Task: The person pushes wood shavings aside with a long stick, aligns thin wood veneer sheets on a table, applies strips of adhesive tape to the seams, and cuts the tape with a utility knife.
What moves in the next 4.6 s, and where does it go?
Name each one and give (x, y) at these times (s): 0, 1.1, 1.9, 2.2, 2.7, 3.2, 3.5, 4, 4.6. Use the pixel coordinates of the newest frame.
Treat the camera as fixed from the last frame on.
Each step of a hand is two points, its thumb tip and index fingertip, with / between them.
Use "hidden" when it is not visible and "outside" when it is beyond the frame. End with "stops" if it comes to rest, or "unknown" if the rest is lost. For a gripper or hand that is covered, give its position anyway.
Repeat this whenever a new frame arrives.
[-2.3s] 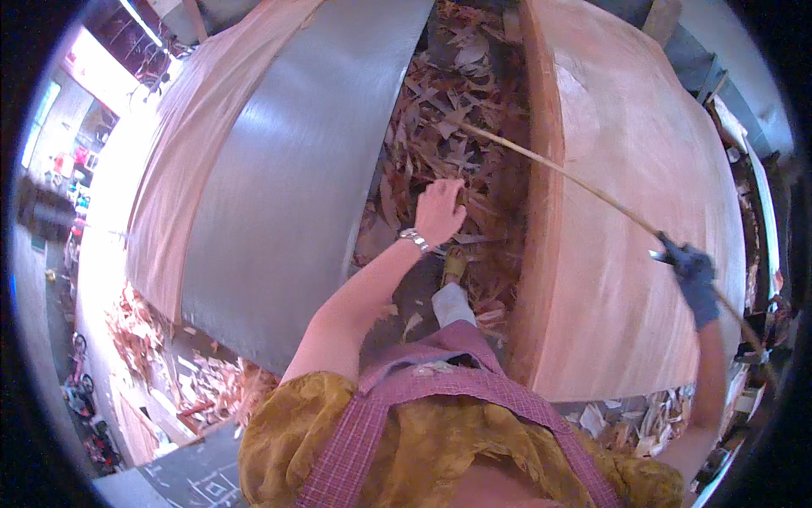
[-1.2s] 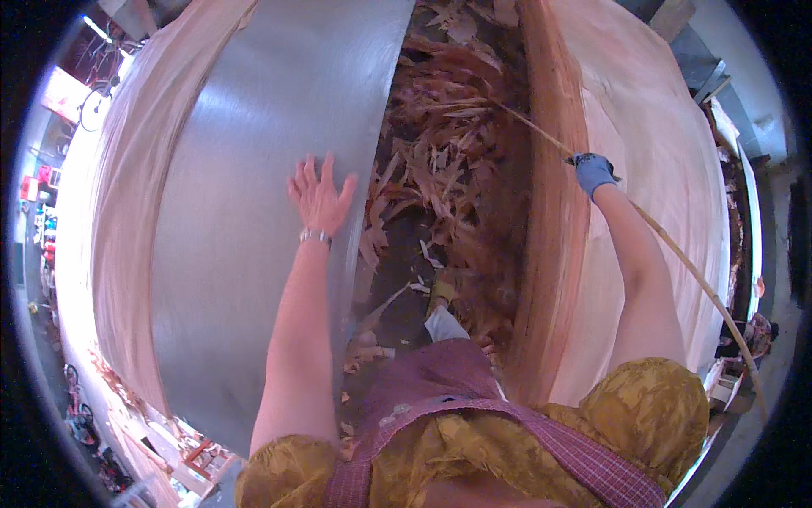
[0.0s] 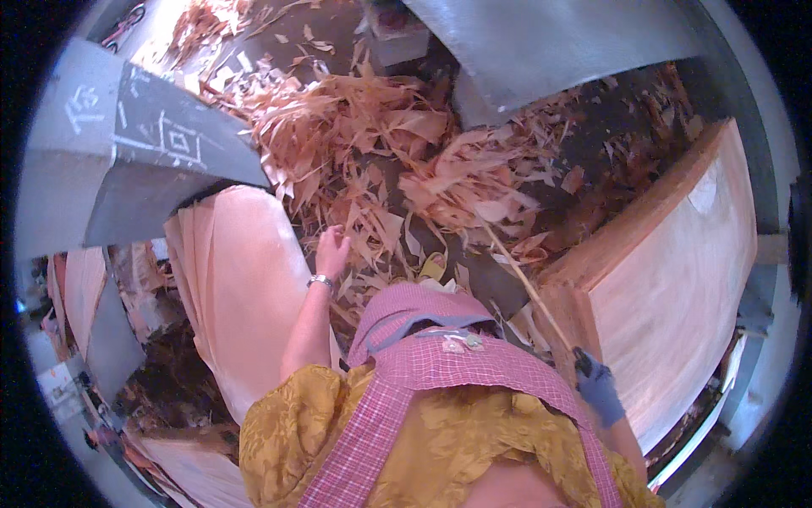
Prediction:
long bamboo stick: (552, 323) (486, 321) (540, 408) (635, 342) (618, 249) (663, 203) (633, 190) (628, 291) (530, 406)
pile of wood shavings: (438, 171) (339, 208) (369, 309) (355, 205) (355, 205) (355, 205) (355, 205) (402, 300) (410, 391)
small utility knife: (580, 359) (521, 348) (576, 424) (645, 359) (624, 258) (677, 215) (666, 247) (641, 299) (550, 417)
left hand: (347, 239)/(340, 229) (358, 366)/(348, 357) (401, 422)/(393, 413) (408, 424)/(400, 419) (455, 456)/(446, 451) (451, 430)/(443, 424) (443, 457)/(434, 455) (461, 443)/(453, 438) (448, 470)/(441, 466)
right hand: (580, 369)/(580, 350) (516, 354)/(517, 342) (577, 428)/(574, 419) (653, 366)/(655, 354) (631, 261)/(630, 255) (679, 216)/(679, 207) (597, 169)/(602, 168) (651, 302)/(647, 291) (550, 418)/(549, 411)

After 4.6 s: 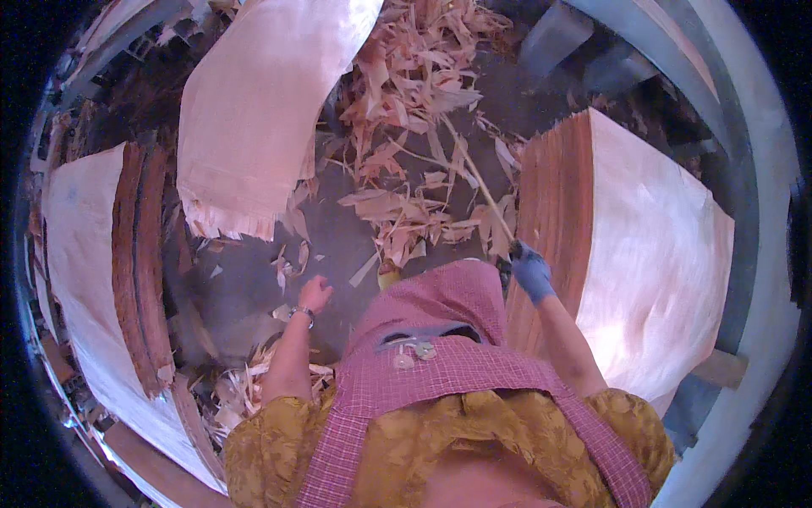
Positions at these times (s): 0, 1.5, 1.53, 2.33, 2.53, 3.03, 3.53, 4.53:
long bamboo stick: (499, 216) (472, 369) (477, 368) (537, 214) (521, 171) (476, 65) outside outside
pile of wood shavings: (412, 70) (439, 189) (441, 190) (426, 71) (428, 44) outside outside outside
small utility knife: (514, 254) hidden hidden (558, 228) (547, 192) hidden hidden hidden
left hand: (331, 288)/(324, 281) (377, 330)/(371, 319) (375, 331)/(369, 320) (335, 338)/(330, 335) (334, 308)/(332, 310) (348, 104)/(341, 102) (371, 8)/(364, 13) outside
right hand: (514, 252)/(514, 246) (513, 436)/(514, 422) (520, 433)/(520, 420) (562, 231)/(561, 226) (543, 191)/(541, 189) (496, 90)/(494, 90) outside outside

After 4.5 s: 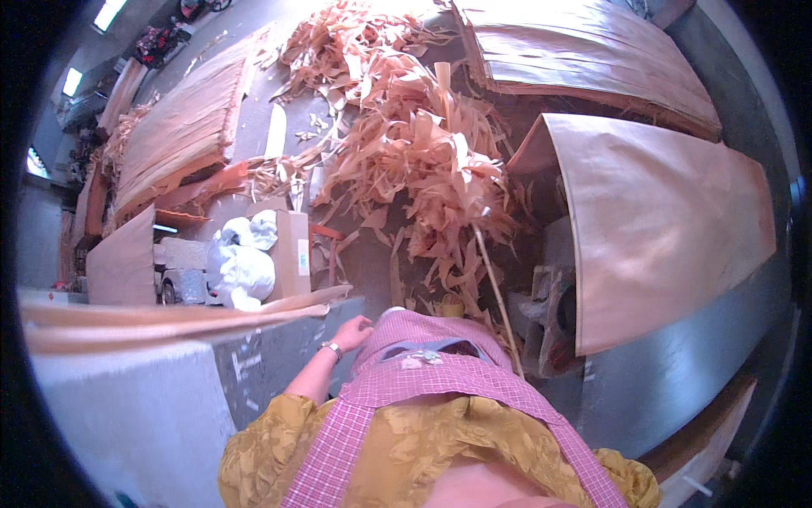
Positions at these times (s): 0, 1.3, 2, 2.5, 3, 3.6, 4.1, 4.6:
long bamboo stick: (502, 311) (395, 24) (413, 40) outside outside outside outside (396, 9)
pile of wood shavings: (425, 152) (331, 11) (337, 14) (338, 12) (347, 13) (370, 22) stops
small utility knife: hidden hidden hidden hidden outside outside outside (398, 9)
small veneer scrap: hidden hidden hidden hidden hidden outside outside (349, 4)
left hand: (372, 330)/(368, 323) (333, 104)/(330, 111) (343, 98)/(342, 106) (335, 68)/(333, 75) (359, 7)/(359, 6) (362, 7)/(362, 8) outside outside/(359, 0)
right hand: (525, 387)/(529, 379) (414, 26)/(415, 27) (427, 22)/(432, 22) outside outside outside outside (394, 10)/(401, 9)

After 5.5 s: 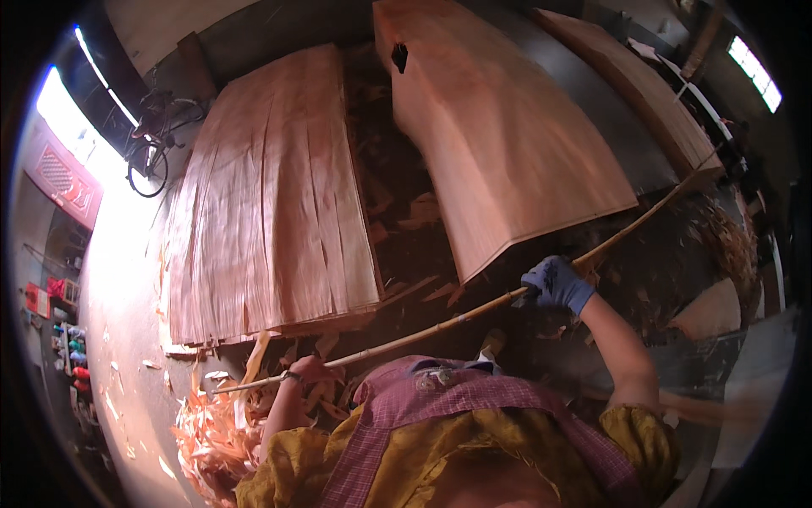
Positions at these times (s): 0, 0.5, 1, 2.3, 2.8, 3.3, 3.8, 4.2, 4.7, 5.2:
long bamboo stick: (482, 310) (458, 157) (474, 127) (508, 113) hidden hidden hidden hidden hidden hidden
small utility knife: (525, 296) (532, 168) (597, 200) (533, 138) (501, 145) (567, 181) (647, 185) (687, 189) (640, 134) (656, 163)
large thin veneer sheets: (495, 133) (495, 133) (513, 153) (512, 127) (507, 122) (507, 122) (544, 117) (564, 147) (533, 101) (555, 114)
left hand: (338, 379)/(330, 373) (429, 274)/(420, 285) (497, 152)/(497, 158) (550, 220)/(533, 209) (550, 216)/(547, 219) (554, 216)/(567, 219) (536, 260)/(537, 246) (549, 303)/(544, 291) (526, 184)/(527, 188) (561, 201)/(561, 203)
right hand: (526, 301)/(535, 287) (536, 170)/(534, 154) (598, 204)/(597, 196) (531, 146)/(526, 140) (502, 157)/(493, 145) (557, 187)/(556, 186) (668, 139)/(660, 133) (683, 195)/(677, 193) (635, 140)/(630, 138) (651, 163)/(649, 165)

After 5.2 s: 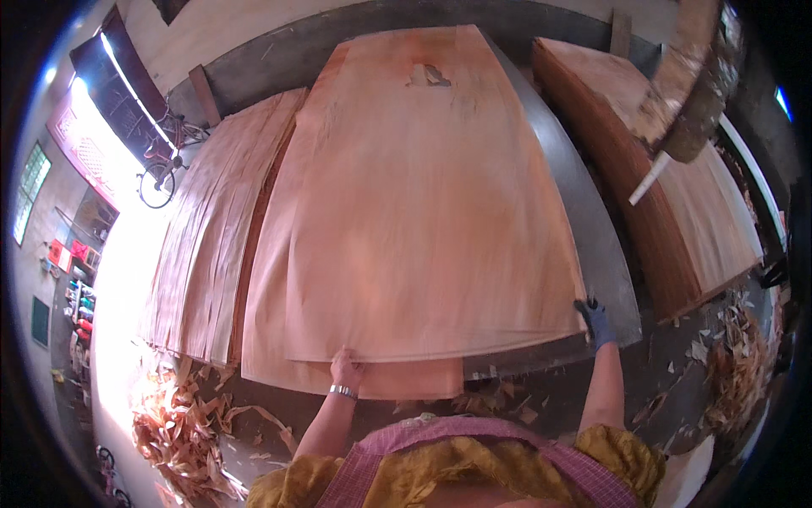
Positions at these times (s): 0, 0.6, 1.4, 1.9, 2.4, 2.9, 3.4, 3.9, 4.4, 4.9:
small utility knife: (593, 302) (579, 286) (522, 357) (607, 350) (607, 346) (573, 354) (589, 363) (611, 340) (638, 309) (667, 268)
large thin veneer sheets: (425, 210) (421, 188) (404, 205) (434, 199) (455, 213) (444, 227) (458, 215) (443, 231) stops
white tape strip: (650, 179) (650, 179) (650, 179) (650, 179) (650, 179) (650, 179) (650, 179) (641, 151) (655, 219) (633, 320)
left hand: (346, 346)/(348, 348) (331, 309)/(336, 313) (332, 336)/(336, 338) (339, 334)/(341, 337) (325, 333)/(323, 334) (267, 319)/(266, 318) (362, 300)/(364, 293) (629, 175)/(621, 175) (632, 253)/(633, 250) (578, 266)/(574, 259)
right hand: (578, 303)/(582, 302) (573, 284)/(579, 291) (521, 360)/(530, 359) (601, 344)/(611, 343) (601, 339)/(613, 339) (567, 350)/(574, 356) (585, 365)/(589, 358) (642, 279)/(634, 268) (655, 140)/(644, 125) (665, 255)/(654, 251)

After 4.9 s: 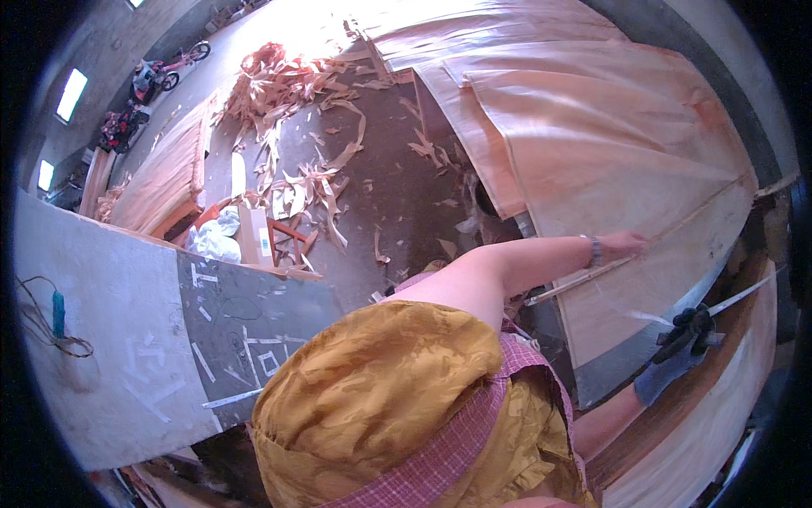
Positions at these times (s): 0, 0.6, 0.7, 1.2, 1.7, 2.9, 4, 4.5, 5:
small utility knife: (691, 338) (702, 362) (686, 361) (610, 355) (520, 340) (441, 501) outside outside outside
white tape strip: (644, 317) (646, 330) (620, 336) (507, 250) (491, 304) (543, 413) outside outside (676, 411)
narrow thin veneer sheet: outside outside outside outside outside outside outside outside (705, 467)
left hand: (655, 264)/(655, 267) (734, 304)/(728, 314) (693, 261)/(691, 267) (560, 204)/(558, 218) (539, 294)/(535, 292) (604, 427)/(603, 427) outside outside (769, 348)/(767, 346)
right hand: (703, 320)/(700, 313) (676, 330)/(674, 328) (669, 328)/(666, 326) (566, 228)/(590, 217) (534, 328)/(532, 331) (444, 500)/(442, 501) outside outside outside

